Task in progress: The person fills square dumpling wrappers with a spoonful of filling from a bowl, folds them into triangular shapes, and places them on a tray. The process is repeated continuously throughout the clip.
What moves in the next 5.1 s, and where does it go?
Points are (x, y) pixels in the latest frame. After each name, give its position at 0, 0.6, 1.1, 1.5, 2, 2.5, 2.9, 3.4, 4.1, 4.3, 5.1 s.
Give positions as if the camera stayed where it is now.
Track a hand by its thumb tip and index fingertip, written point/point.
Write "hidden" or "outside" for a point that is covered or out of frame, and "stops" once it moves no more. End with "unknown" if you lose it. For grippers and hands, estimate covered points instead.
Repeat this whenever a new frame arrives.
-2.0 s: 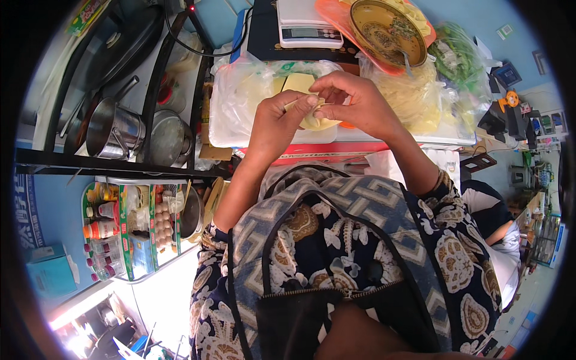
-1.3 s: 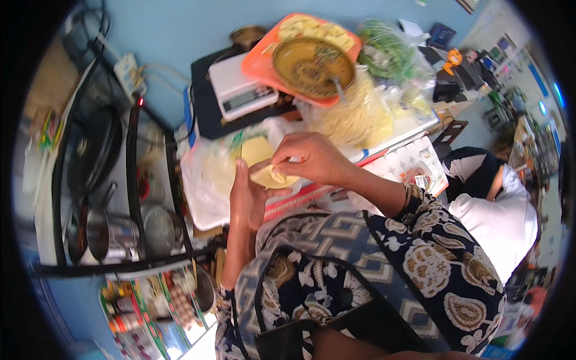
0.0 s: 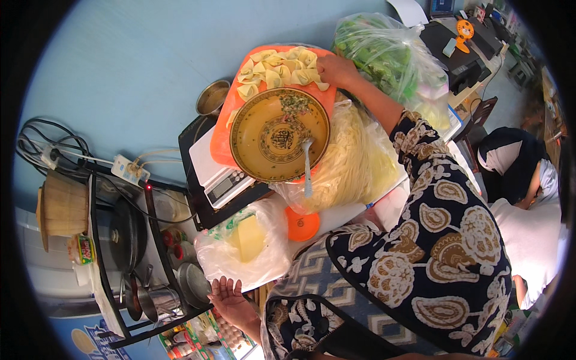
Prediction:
folded yellow dumpling: (321, 81) (304, 76) stops
yellow dumpling wrapper: hidden hidden (250, 211) (250, 211) (239, 213) (235, 218) (234, 221) (237, 215) (242, 205) (235, 200) (217, 196)
left hand: (209, 298)/(215, 280) (222, 297)/(222, 284) (233, 288)/(231, 280) (236, 290)/(235, 283) (230, 277)/(227, 268) (228, 257)/(231, 248) (229, 244)/(232, 243) (231, 241)/(234, 240) (229, 244)/(232, 241) (223, 251)/(226, 250) (188, 246)/(213, 206)
right hand: (323, 75)/(325, 73) (311, 44)/(311, 42) (239, 220)/(236, 218) (240, 216)/(240, 212) (230, 222)/(225, 219) (230, 231)/(219, 229) (237, 244)/(225, 243) (238, 245)/(230, 234) (234, 215)/(234, 213) (222, 196)/(224, 192) (182, 208)/(180, 204)

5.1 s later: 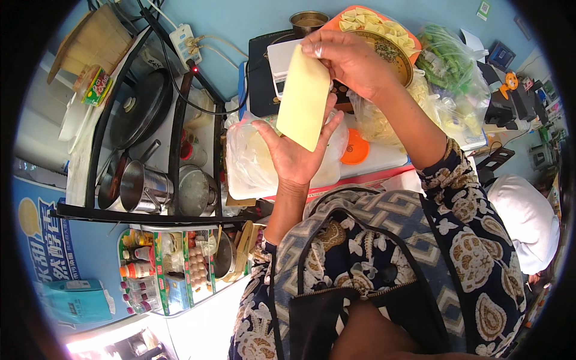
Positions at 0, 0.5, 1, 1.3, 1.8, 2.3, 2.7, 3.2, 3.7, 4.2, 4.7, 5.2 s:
yellow dumpling wrapper: (304, 95) (300, 122) (307, 140) (329, 127) (344, 125) (353, 127) (356, 127) (365, 123) (368, 120) (358, 122) (344, 126) (346, 148)
metal spoon: (397, 93) (397, 93) (386, 86) (395, 50) (395, 55) (398, 59) (402, 60) (407, 70) (399, 79) (409, 82) (392, 69) (392, 69)
left hand: (250, 120)/(312, 89) (291, 106)/(304, 85) (310, 116)/(326, 114) (334, 103)/(350, 100) (349, 100)/(361, 95) (357, 101)/(370, 97) (354, 100)/(371, 95) (361, 99)/(377, 93) (361, 98)/(378, 90) (347, 103)/(366, 92) (325, 111)/(351, 96) (327, 137)/(351, 125)
right hand: (307, 47)/(300, 49) (382, 61)/(372, 50) (400, 93)/(394, 84) (409, 48)/(405, 44) (410, 51)/(407, 48) (415, 58)/(411, 54) (418, 57)/(414, 55) (423, 70)/(418, 68) (416, 76)/(410, 75) (422, 80)/(418, 69) (400, 117)/(386, 118) (368, 122)/(365, 121)

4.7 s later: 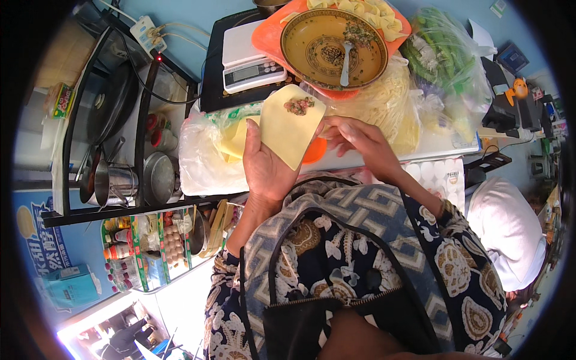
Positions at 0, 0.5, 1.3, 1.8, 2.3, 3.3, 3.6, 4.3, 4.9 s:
yellow dumpling wrapper: (291, 123) (289, 148) (272, 165) (265, 170) (254, 169) (248, 166) (248, 169) (254, 175) (253, 173)
left hand: (248, 121)/(284, 100) (258, 143)/(288, 129) (251, 154)/(274, 140) (242, 162)/(263, 148) (231, 164)/(252, 146) (246, 160)/(252, 149) (243, 161)/(253, 149) (258, 171)/(253, 152) (259, 170)/(255, 149)
right hand: (344, 126)/(328, 124) (309, 125)/(307, 124) (279, 151)/(281, 132) (261, 155)/(265, 142) (255, 157)/(256, 143) (260, 161)/(252, 153) (261, 171)/(253, 166) (339, 153)/(327, 132) (300, 190)/(272, 173)

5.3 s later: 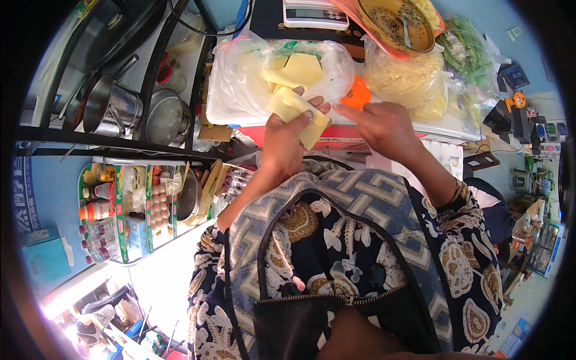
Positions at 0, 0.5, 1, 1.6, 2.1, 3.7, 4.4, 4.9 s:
yellow dumpling wrapper: (299, 115) (313, 130) (301, 97) (295, 84) (305, 79) (324, 84) (372, 17) outside
left hand: (311, 115)/(304, 89) (323, 132)/(323, 105) (298, 83)/(308, 69) (282, 66)/(292, 56) (315, 74)/(313, 67) (321, 73)/(323, 82) (367, 2)/(363, 5) outside
right hand: (358, 126)/(332, 107) (346, 114)/(314, 100) (348, 100)/(344, 88) (327, 80)/(316, 76) (330, 90)/(329, 81) (340, 76)/(345, 91) (390, 13)/(393, 16) outside

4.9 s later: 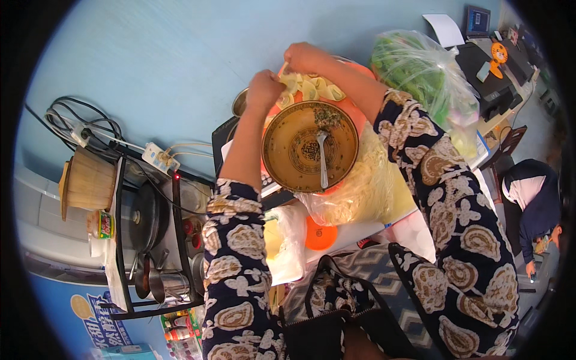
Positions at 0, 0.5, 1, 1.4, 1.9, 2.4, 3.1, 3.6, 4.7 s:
yellow dumpling wrapper: (284, 79) (286, 92) hidden hidden hidden hidden hidden hidden hidden
yellow dumpling wrapper: hidden hidden (267, 239) (267, 239) (282, 219) (265, 241) (233, 270) (235, 257) (274, 228)
metal spoon: (322, 158) (322, 158) (322, 158) (322, 158) (322, 158) (322, 158) (322, 158) (322, 158) (315, 148)
left hand: (283, 86)/(279, 84) (285, 105)/(279, 108) (222, 193)/(226, 193) (257, 253)/(257, 252) (257, 257)/(255, 255) (236, 270)/(239, 260) (219, 269)/(239, 237) (227, 256)/(250, 226) (252, 228)/(272, 211)
right hand: (289, 73)/(292, 66) (294, 95)/(297, 86) (236, 145)/(240, 143) (275, 222)/(275, 216) (289, 200)/(289, 196) (269, 211)/(267, 208) (242, 242)/(229, 235) (238, 238)/(227, 230) (325, 147)/(319, 142)

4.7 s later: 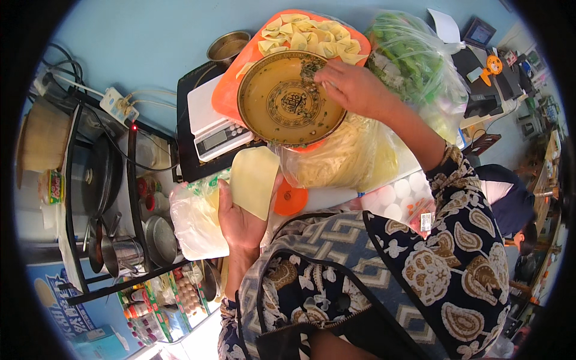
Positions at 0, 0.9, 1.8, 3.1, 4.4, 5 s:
yellow dumpling wrapper: (254, 180) (264, 181) (241, 214) (246, 220) (242, 223) (227, 221)
metal spoon: (319, 83) (303, 144) (304, 117) stops
left hand: (219, 181)/(246, 159) (239, 171)/(267, 152) (213, 203)/(245, 178) (229, 205)/(253, 186) (244, 208)/(247, 192) (241, 210)/(232, 188)
right hand: (327, 85)/(321, 78) (324, 153)/(313, 141) (295, 197)/(282, 189) (273, 193)/(268, 176) (283, 216)/(269, 201) (324, 188)/(302, 171)

